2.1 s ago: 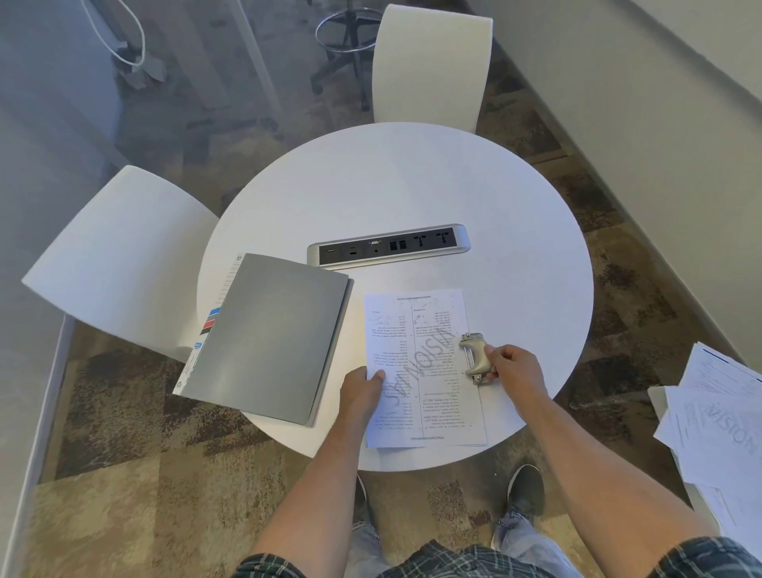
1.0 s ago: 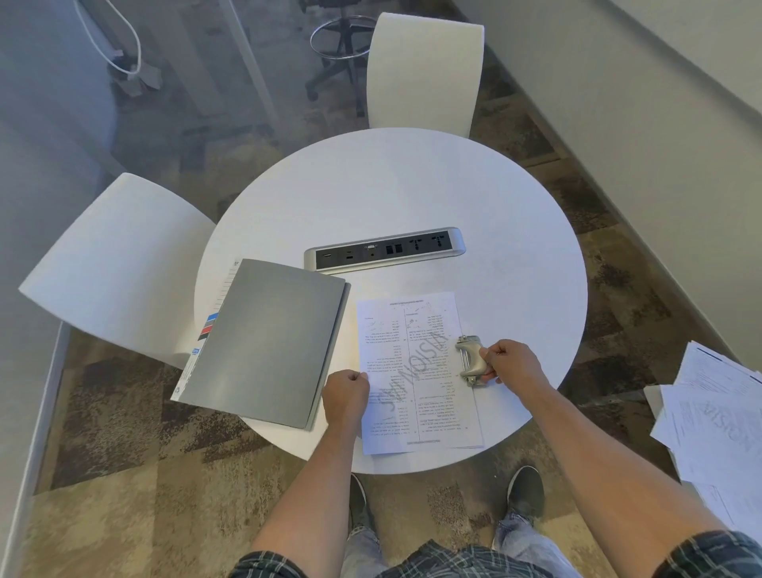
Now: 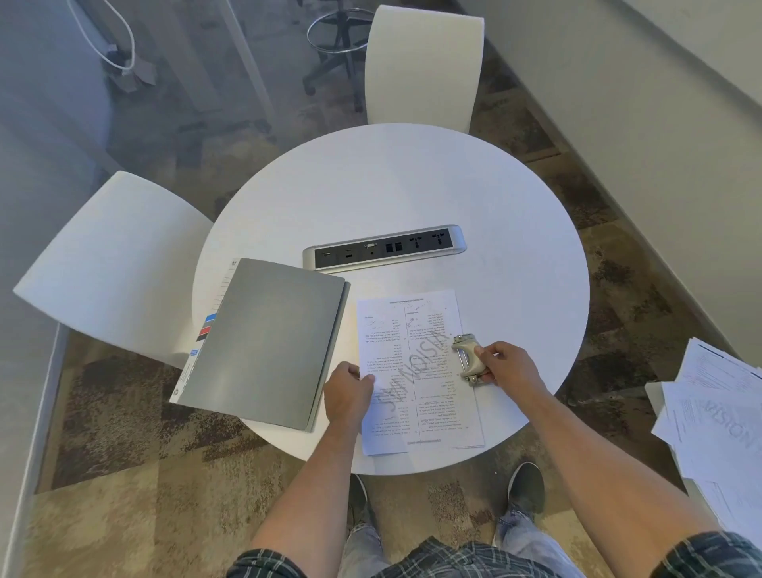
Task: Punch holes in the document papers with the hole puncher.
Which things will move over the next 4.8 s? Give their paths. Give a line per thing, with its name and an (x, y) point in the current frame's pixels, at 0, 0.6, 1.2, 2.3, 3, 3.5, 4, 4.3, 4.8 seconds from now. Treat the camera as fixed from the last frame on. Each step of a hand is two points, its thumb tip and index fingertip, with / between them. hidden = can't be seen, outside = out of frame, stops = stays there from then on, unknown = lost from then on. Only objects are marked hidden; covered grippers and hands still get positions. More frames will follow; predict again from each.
printed watermarked document papers: (416, 368) (413, 371) (419, 373) (408, 363) stops
left hand: (370, 374)/(361, 378) (392, 408)/(381, 395) (401, 412)/(389, 401) (435, 411)/(421, 377) (453, 440)/(456, 417) (436, 428)/(447, 411) (442, 427)/(451, 421) (441, 421)/(452, 417) (453, 418)/(455, 418)
right hand: (477, 349)/(482, 363) (465, 390)/(480, 377) (478, 390)/(487, 383) (472, 387)/(477, 379) (474, 391)/(479, 373) (473, 381)/(477, 368) (469, 384)/(467, 378) (471, 387)/(477, 385) (460, 388)/(469, 407)

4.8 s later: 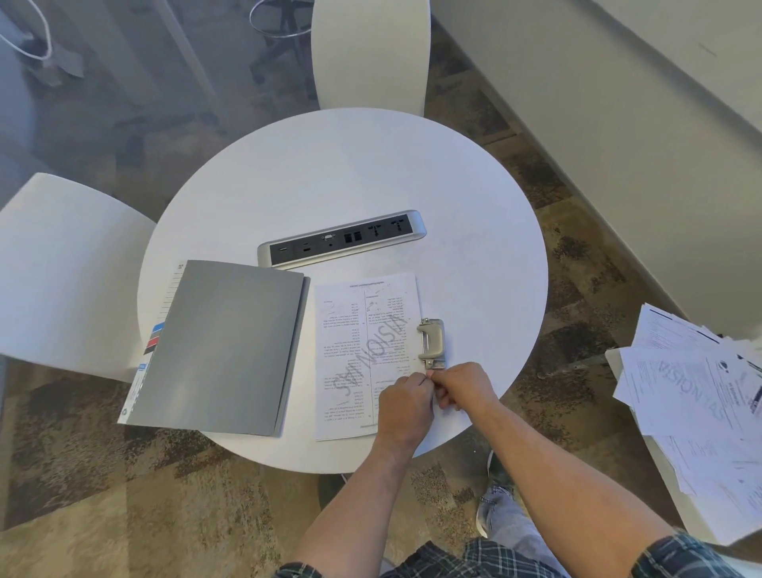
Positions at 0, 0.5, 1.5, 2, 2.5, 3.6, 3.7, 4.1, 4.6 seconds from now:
left hand: (423, 405)/(425, 405) (404, 367)/(412, 352) (408, 348)/(415, 322) (401, 307)/(419, 304) (413, 305)/(422, 305) (407, 302)/(418, 308) (407, 302)/(415, 305) (409, 306)/(416, 310) (422, 301)/(427, 302)
right hand: (428, 375)/(437, 393) (424, 377)/(439, 392) (431, 365)/(431, 375) (432, 364)/(432, 376) (432, 364)/(434, 375) (433, 350)/(434, 314) stops

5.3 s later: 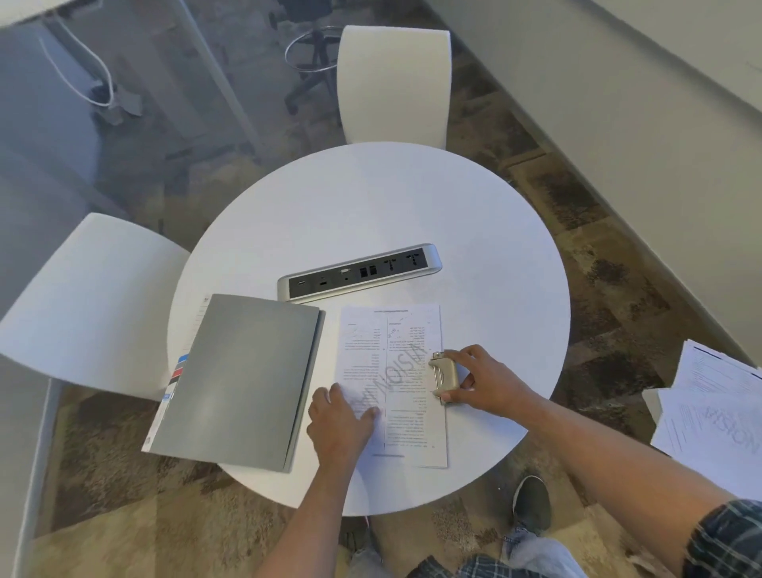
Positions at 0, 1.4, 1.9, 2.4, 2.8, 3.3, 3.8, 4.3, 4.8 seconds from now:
printed watermarked document papers: (389, 383) (390, 384) (390, 384) (390, 384) (388, 386) (385, 383) (381, 390) (379, 387) (374, 385)
left hand: (377, 408)/(336, 390) (373, 417)/(344, 383) (371, 416)/(346, 384) (372, 418)/(348, 388) (452, 458)/(431, 422) (444, 465)/(426, 415) (449, 450)/(430, 429) (433, 465)/(441, 445) (443, 449)/(431, 425)
right hand: (441, 398)/(443, 352) (452, 379)/(456, 376) (452, 379)/(454, 377) (449, 378)/(454, 380) (454, 382)/(459, 385) (449, 377)/(452, 382) (448, 378)/(452, 383) (445, 375)/(454, 381) (442, 375)/(451, 380)

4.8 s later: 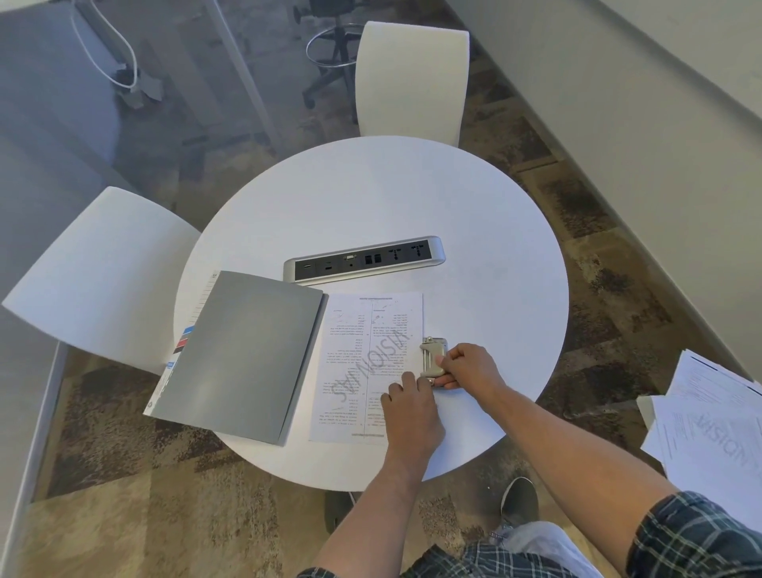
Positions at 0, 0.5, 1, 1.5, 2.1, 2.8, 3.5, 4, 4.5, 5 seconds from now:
printed watermarked document papers: (371, 365) (369, 366) (376, 368) (381, 370) (379, 370) (389, 370) (385, 375) (381, 372) (381, 365) (378, 374)
left hand: (434, 431)/(424, 406) (365, 382)/(331, 360) (357, 370)/(317, 366) (366, 363)/(334, 362) (363, 389)/(357, 379) (370, 389)/(363, 378) (376, 384)/(366, 375) (371, 382)/(361, 374) (376, 378)/(318, 340) (360, 379)/(346, 376)

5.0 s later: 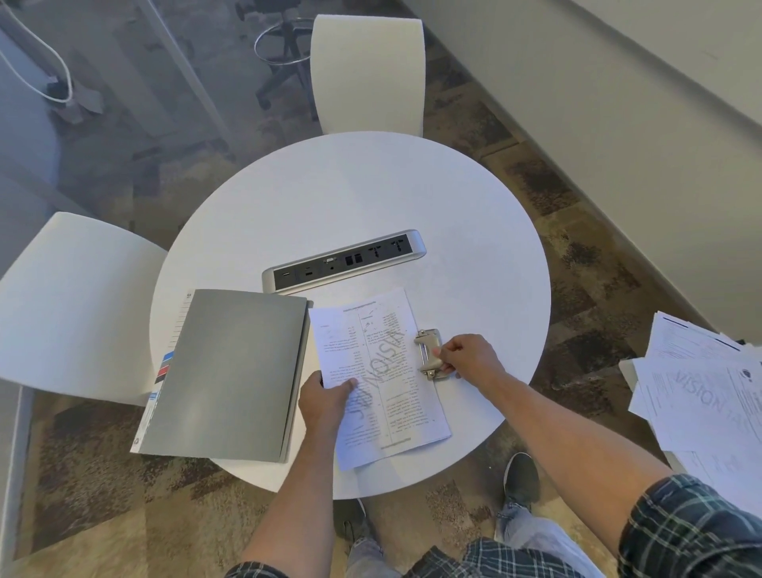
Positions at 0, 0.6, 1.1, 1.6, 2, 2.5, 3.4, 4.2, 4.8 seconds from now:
left hand: (357, 383)/(342, 382) (368, 396)/(358, 386) (367, 393)/(358, 379) (369, 386)/(360, 371) (370, 396)/(361, 385) stops
right hand: (435, 351)/(442, 361) (437, 349)/(449, 362) (442, 348)/(451, 362) (440, 351)/(449, 363) (439, 354)/(449, 367) (438, 355)/(455, 365) (439, 357)/(454, 366) (433, 358)/(457, 357) (457, 363)/(464, 369)

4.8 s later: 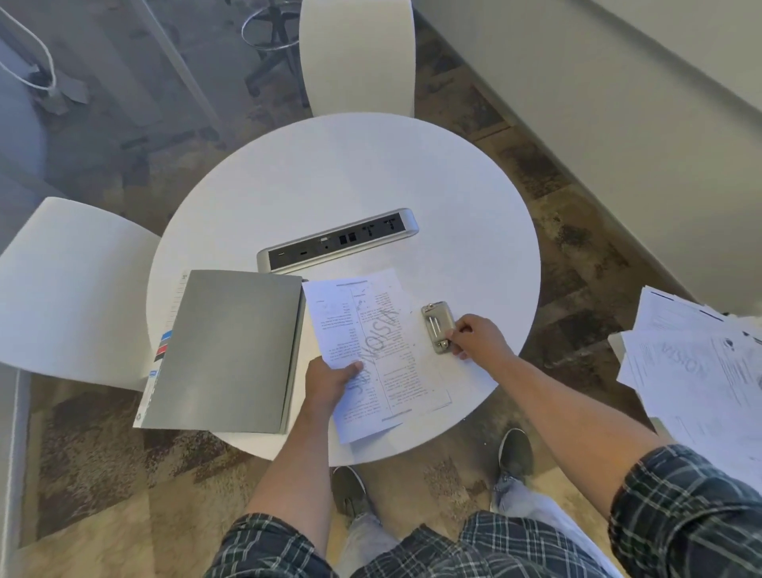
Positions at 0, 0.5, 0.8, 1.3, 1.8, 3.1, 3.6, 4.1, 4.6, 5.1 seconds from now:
printed watermarked document papers: (370, 352) (371, 353) (372, 354) (373, 355) (376, 356) (378, 356) (383, 357) stops
silver metal hole puncher: (441, 327) (459, 320) (459, 320) (460, 320) (449, 327) (441, 333) stops
right hand: (450, 335)/(457, 340) (470, 325)/(476, 332) (469, 323)/(477, 332) (470, 317)/(477, 321) (462, 323)/(469, 330) (455, 329)/(462, 335) stops

